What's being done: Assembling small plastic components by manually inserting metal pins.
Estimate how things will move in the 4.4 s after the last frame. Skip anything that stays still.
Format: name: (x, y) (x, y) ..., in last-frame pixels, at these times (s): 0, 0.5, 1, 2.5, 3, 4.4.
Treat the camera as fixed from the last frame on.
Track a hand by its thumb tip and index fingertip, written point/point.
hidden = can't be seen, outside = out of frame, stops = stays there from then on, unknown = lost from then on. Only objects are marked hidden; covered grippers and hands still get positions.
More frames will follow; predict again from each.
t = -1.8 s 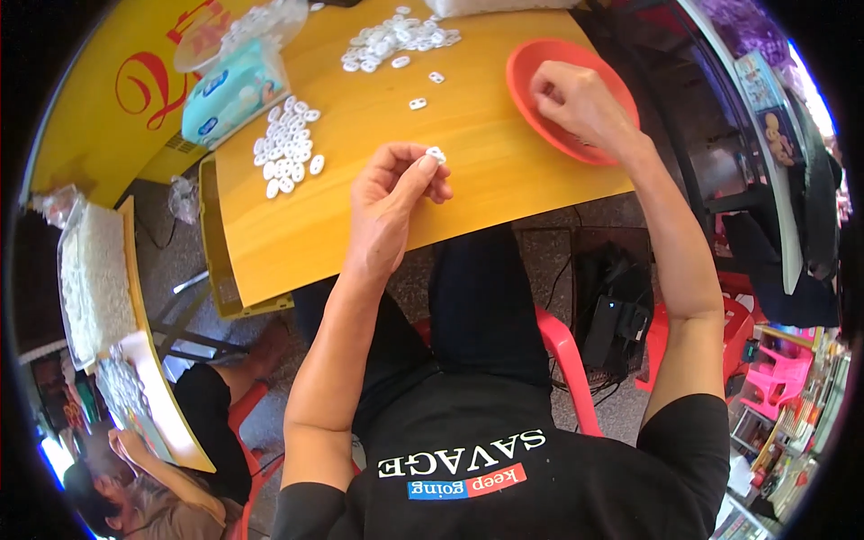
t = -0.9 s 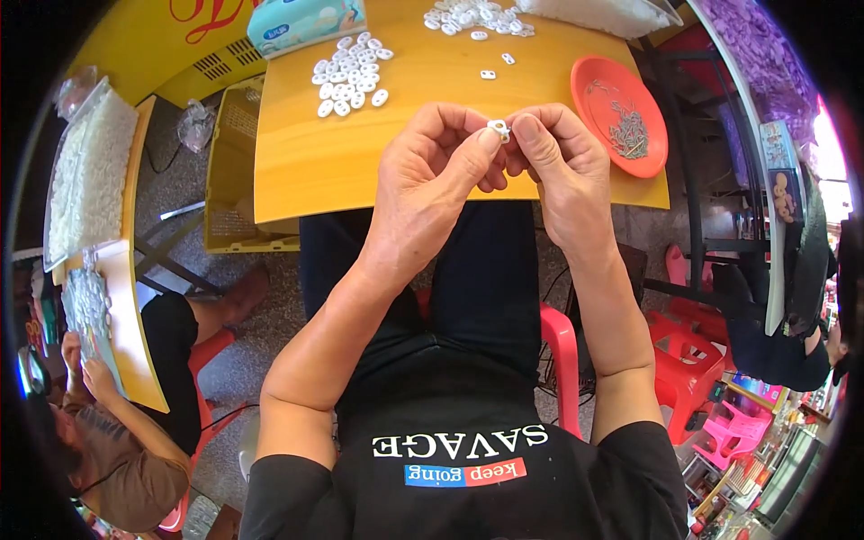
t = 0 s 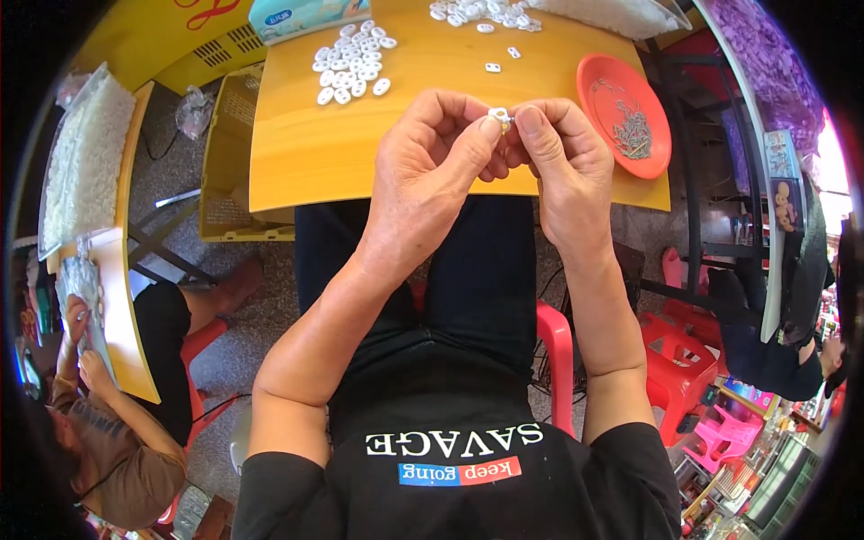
small white two-hole plastic insert: (499, 117) (501, 119) (493, 116) (448, 104) (457, 103) (482, 120)
white oval plastic shell: (485, 27) (485, 27) (485, 27) (485, 27) (481, 32) (510, 114)
small metal pin: hidden hidden hidden (459, 106) (467, 105) (492, 125)
left hand: (494, 122)/(492, 123) (497, 125)/(493, 126) (493, 121)/(487, 125) (445, 107)/(446, 111) (452, 106)/(452, 109) (477, 125)/(477, 122)
right hand: (527, 116)/(511, 116) (523, 117)/(514, 119) (506, 115)/(504, 122) (471, 87)/(464, 94) (483, 32)/(487, 26) (523, 121)/(519, 99)

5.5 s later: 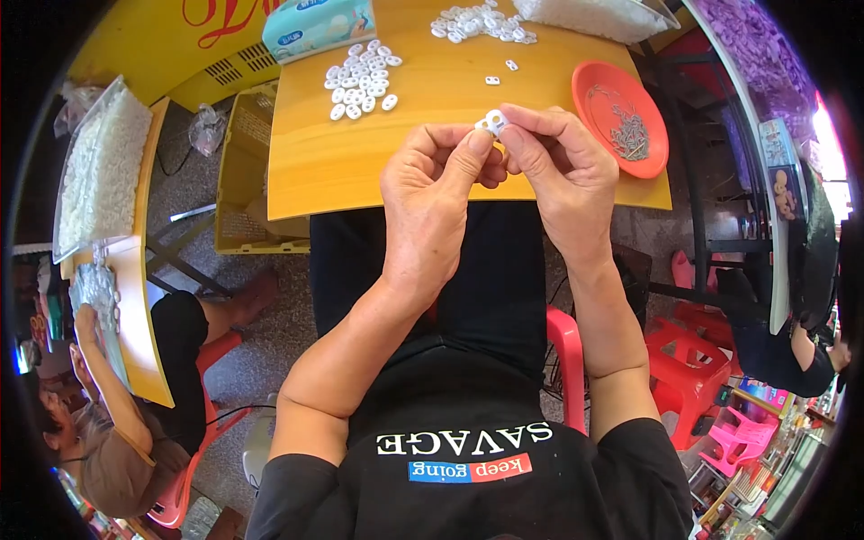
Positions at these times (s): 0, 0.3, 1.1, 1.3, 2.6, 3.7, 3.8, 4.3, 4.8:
small white two-hole plastic insert: (512, 65) (512, 65) (512, 65) (512, 65) (509, 71) (510, 127) (505, 126) (505, 127) (499, 118)
white oval plastic shell: (495, 121) (489, 115) (425, 139) (324, 126) hidden hidden hidden hidden hidden
left hand: (482, 132)/(485, 134) (481, 132)/(480, 127) (423, 156)/(450, 142) (322, 136)/(338, 109) (433, 135)/(438, 110) (509, 121)/(506, 120) (506, 125)/(504, 123) (504, 126)/(503, 120) (497, 118)/(497, 119)
right hand: (508, 137)/(503, 113) (504, 126)/(499, 105) (449, 149)/(447, 90) (436, 111)/(423, 82) (504, 56)/(500, 51) (564, 116)/(563, 109) (603, 101)/(603, 97) (606, 91)/(608, 90) (619, 81)/(613, 73)

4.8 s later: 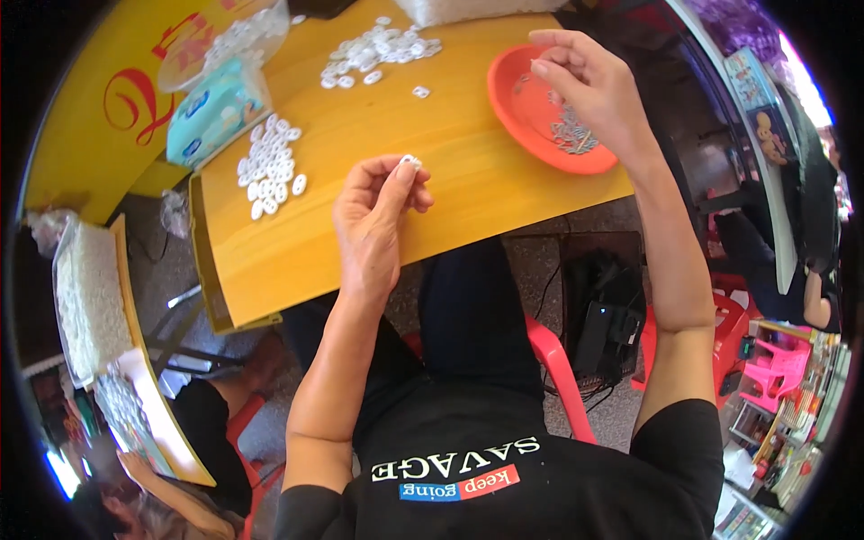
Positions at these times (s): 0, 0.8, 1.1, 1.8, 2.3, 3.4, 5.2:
small white two-hole plastic insert: (412, 161) (357, 231) (358, 228) (357, 227) (362, 227) (370, 195) (335, 215)
white oval plastic shell: (373, 77) (373, 77) (373, 77) (373, 77) (373, 77) (373, 77) (369, 147)
small metal pin: hidden (396, 193) (397, 192) (412, 187) (405, 190) (398, 180) (367, 191)
left hand: (405, 167)/(409, 164) (380, 216)/(384, 208) (382, 213)/(384, 206) (382, 212)/(384, 206) (385, 213)/(390, 206) (386, 183)/(394, 186) (354, 202)/(361, 195)
right hand: (541, 66)/(533, 58) (413, 180)/(393, 176) (410, 182)/(394, 175) (418, 185)/(424, 179) (408, 190)/(415, 184) (402, 174)/(408, 169) (391, 153)/(381, 135)

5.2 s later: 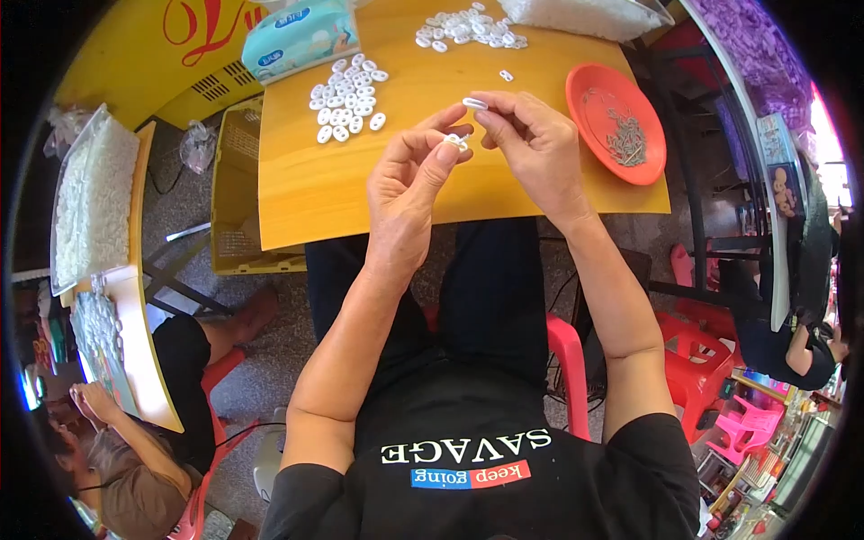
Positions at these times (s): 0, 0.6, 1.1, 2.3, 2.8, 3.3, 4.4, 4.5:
small white two-hole plastic insert: (506, 76) (506, 76) (506, 76) (506, 76) (506, 76) (506, 76) (460, 124) (460, 128)
white oval plastic shell: (474, 103) (483, 115) (486, 121) (463, 136) (443, 160) (404, 157) hidden hidden
left hand: (450, 145)/(456, 141) (440, 141)/(449, 136) (454, 139)/(459, 137) (457, 142)/(458, 149) (436, 159)/(466, 144) (400, 169)/(433, 150) (427, 132)/(425, 110) (442, 134)/(439, 114)
right hand: (484, 116)/(477, 99) (489, 120)/(477, 108) (504, 125)/(487, 107) (479, 141)/(469, 126) (469, 156)/(455, 104) (432, 168)/(422, 98) (474, 119)/(466, 107) (474, 125)/(464, 108)

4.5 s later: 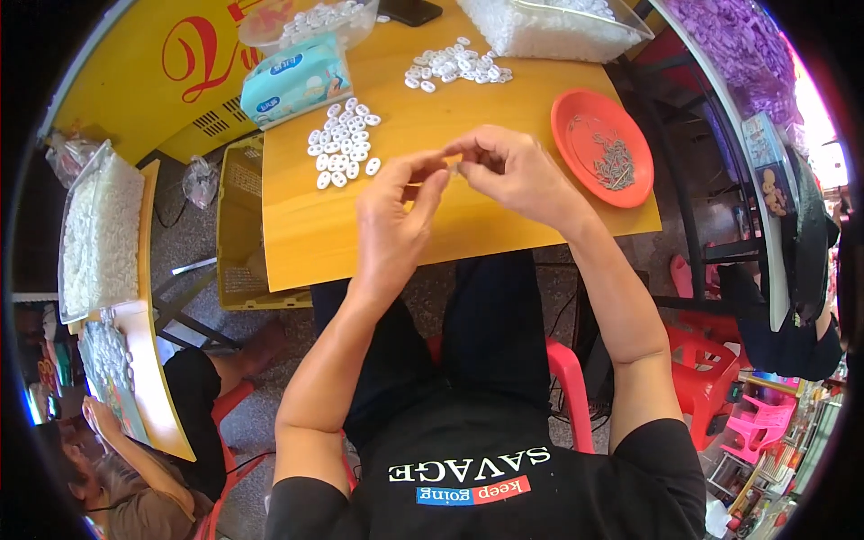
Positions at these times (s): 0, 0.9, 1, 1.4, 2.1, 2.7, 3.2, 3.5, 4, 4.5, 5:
small white two-hole plastic insert: (455, 167) (470, 170) (468, 170) (469, 175) (469, 170) (471, 165) (473, 161) (472, 162) (465, 161) (466, 161) (450, 151)
small metal pin: hidden hidden hidden hidden hidden (479, 162) (481, 161) (478, 164) (470, 159) (463, 154) (457, 150)
left hand: (438, 175)/(434, 155) (465, 172)/(462, 167) (463, 173)/(461, 169) (463, 178)/(461, 171) (467, 173)/(464, 168) (468, 166)/(467, 167) (469, 167)/(467, 165) (470, 167)/(467, 164) (467, 164)/(465, 166) (465, 163)/(466, 169) (446, 157)/(447, 157)
right hand: (468, 163)/(458, 147) (601, 122)/(602, 118) (602, 126)/(603, 121) (599, 121)/(601, 120) (593, 108)/(586, 93) (493, 152)/(483, 154) (490, 154)/(480, 156) (484, 156)/(479, 156) (472, 159)/(473, 163) (476, 156)/(473, 162) (467, 101)/(456, 109)

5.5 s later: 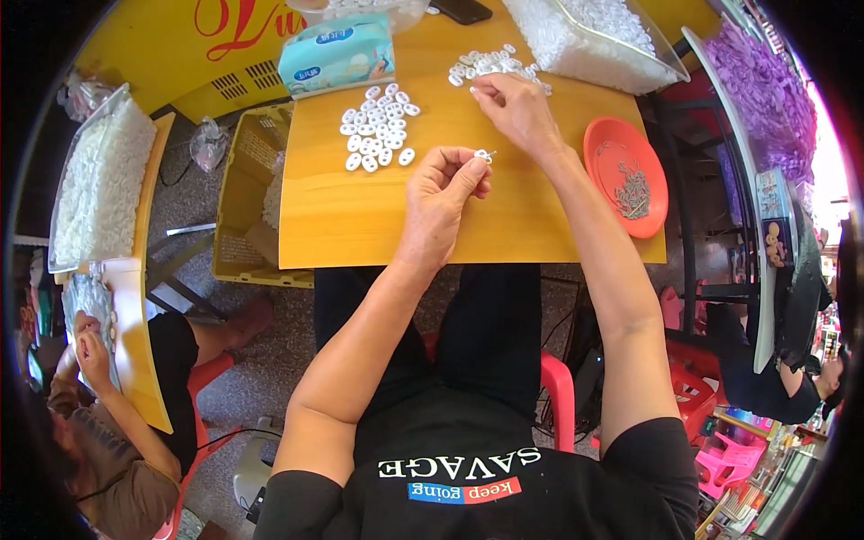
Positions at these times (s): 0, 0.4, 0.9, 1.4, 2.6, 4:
white oval plastic shell: (475, 90) (493, 131) (504, 154) (510, 142) (495, 147) (480, 172)
right hand: (476, 90)/(477, 81) (506, 130)/(493, 117) (510, 155)/(507, 145) (520, 137)/(517, 138) (504, 146)/(504, 141) (501, 173)/(491, 139)

